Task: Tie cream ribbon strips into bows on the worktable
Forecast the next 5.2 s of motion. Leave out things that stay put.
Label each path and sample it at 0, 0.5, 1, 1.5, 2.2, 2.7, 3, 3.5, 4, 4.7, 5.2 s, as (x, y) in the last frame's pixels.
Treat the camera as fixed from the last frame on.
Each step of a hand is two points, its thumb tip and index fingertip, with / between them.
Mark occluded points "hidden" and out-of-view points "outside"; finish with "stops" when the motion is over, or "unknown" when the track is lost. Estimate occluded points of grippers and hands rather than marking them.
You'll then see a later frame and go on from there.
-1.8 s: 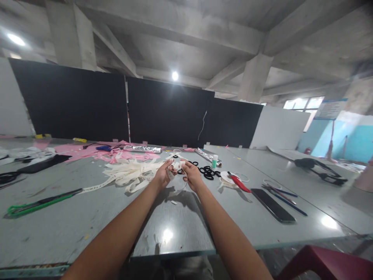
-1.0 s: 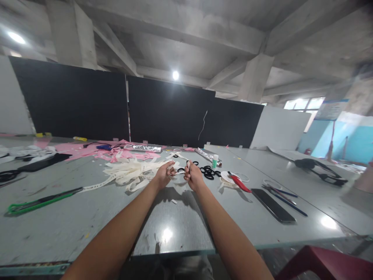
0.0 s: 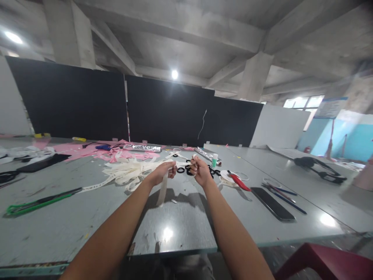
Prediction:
cream ribbon strip: (182, 165) (177, 166) (176, 166) (178, 166) (178, 166) (177, 166) (176, 164) (180, 168) (180, 174) (180, 171) (180, 164)
left hand: (177, 163)/(176, 169) (171, 159)/(171, 161) (174, 161)/(174, 164) (176, 163)/(174, 163) (176, 162)/(178, 163) (175, 162)/(173, 164) (179, 171)/(178, 159) (181, 169)/(177, 155) (180, 168)/(178, 158) (176, 165)/(177, 164) (177, 164)/(175, 166)
right hand: (195, 157)/(195, 160) (181, 163)/(181, 166) (179, 165)/(176, 167) (182, 164)/(181, 167) (183, 163)/(182, 159) (180, 164)/(180, 169) (177, 168)/(175, 168) (181, 164)/(182, 165) (180, 168)/(179, 170) (182, 167)/(180, 167) (185, 164)/(184, 163)

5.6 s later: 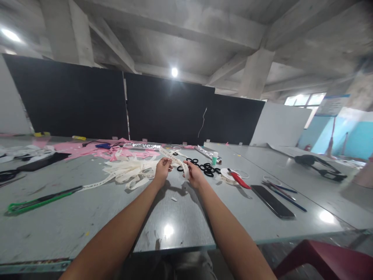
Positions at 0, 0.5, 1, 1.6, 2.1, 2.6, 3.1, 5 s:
left hand: (172, 159)/(170, 161) (171, 158)/(169, 161) (170, 159)/(168, 161) (176, 162)/(174, 162) (176, 160)/(174, 164) (177, 161)/(175, 164) (172, 159)/(171, 162) (178, 161)/(173, 171)
right hand: (187, 161)/(183, 162) (181, 167)/(179, 167) (180, 166)/(180, 168) (180, 166)/(179, 167) (178, 168)/(180, 172) (179, 165)/(181, 171) (176, 166)/(179, 169) (189, 161)/(193, 160)

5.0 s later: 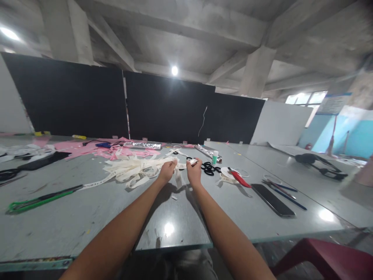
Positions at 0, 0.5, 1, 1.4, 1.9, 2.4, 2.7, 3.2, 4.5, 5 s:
left hand: (178, 161)/(174, 170) (180, 161)/(179, 166) (178, 161)/(177, 162) (177, 160)/(176, 158) (178, 164)/(178, 160) (175, 158)/(174, 164) (180, 161)/(178, 164) (178, 157)/(176, 159) (179, 158)/(177, 160) (177, 155)/(178, 162)
right hand: (189, 160)/(193, 159) (186, 161)/(184, 165) (178, 165)/(179, 166) (181, 166)/(180, 162) (180, 166)/(180, 162) (177, 168)/(179, 172) (180, 166)/(181, 170) (188, 160)/(184, 165) (190, 159)/(187, 165) (192, 158)/(190, 165)

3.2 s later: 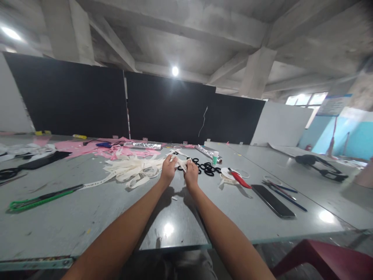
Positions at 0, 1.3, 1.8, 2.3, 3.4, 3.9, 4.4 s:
left hand: (178, 157)/(176, 159) (180, 159)/(178, 160) (178, 155)/(179, 163) (180, 157)/(178, 161) (177, 158)/(175, 162) (178, 163)/(174, 162) (185, 166)/(181, 168)

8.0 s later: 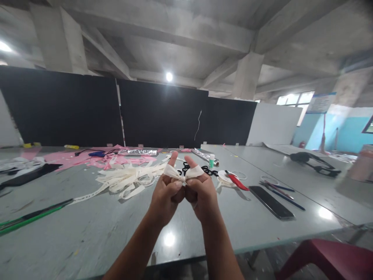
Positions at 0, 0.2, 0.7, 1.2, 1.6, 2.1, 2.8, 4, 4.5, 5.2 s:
cream ribbon strip: (184, 180) (185, 190) (184, 207) (180, 195) (182, 197) (185, 207) (194, 157) (173, 166) (175, 166) (177, 168)
left hand: (183, 183)/(178, 157) (182, 196)/(179, 164) (178, 213)/(177, 172) (175, 208)/(181, 196) (182, 203)/(187, 181) (175, 205)/(179, 172) (180, 170)/(182, 164) (174, 171)/(170, 169) (172, 175)/(174, 170) (166, 168)/(161, 159)
right hand: (187, 182)/(186, 158) (192, 190)/(187, 165) (197, 211)/(186, 176) (187, 209)/(182, 176) (183, 202)/(181, 173) (195, 203)/(179, 173) (192, 155)/(189, 155) (185, 167)/(185, 165) (178, 170)/(177, 170) (182, 168)/(182, 166)

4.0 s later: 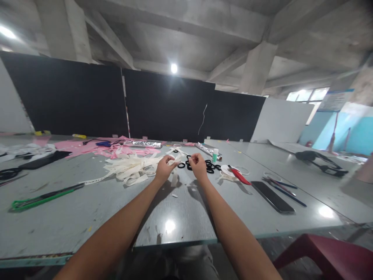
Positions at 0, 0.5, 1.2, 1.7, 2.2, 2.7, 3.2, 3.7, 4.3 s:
cream ribbon strip: (178, 158) (180, 157) (181, 160) (179, 167) (179, 179) stops
cream ribbon strip: hidden hidden hidden hidden hidden hidden hidden (169, 162) (179, 169)
left hand: (178, 163)/(175, 161) (176, 166)/(178, 161) (170, 159)/(166, 151) (179, 162)/(179, 158) (175, 174)/(175, 167) (160, 171)/(163, 166) (156, 170)/(156, 171) (171, 159)/(171, 158) (181, 171)/(181, 170)
right hand: (189, 160)/(189, 157) (182, 162)/(181, 161) (186, 160)/(186, 158) (188, 157)/(187, 160) (190, 160)/(191, 165) (192, 160)/(193, 165) (187, 164)/(189, 169) (186, 162)/(184, 157) (185, 160)/(183, 155)

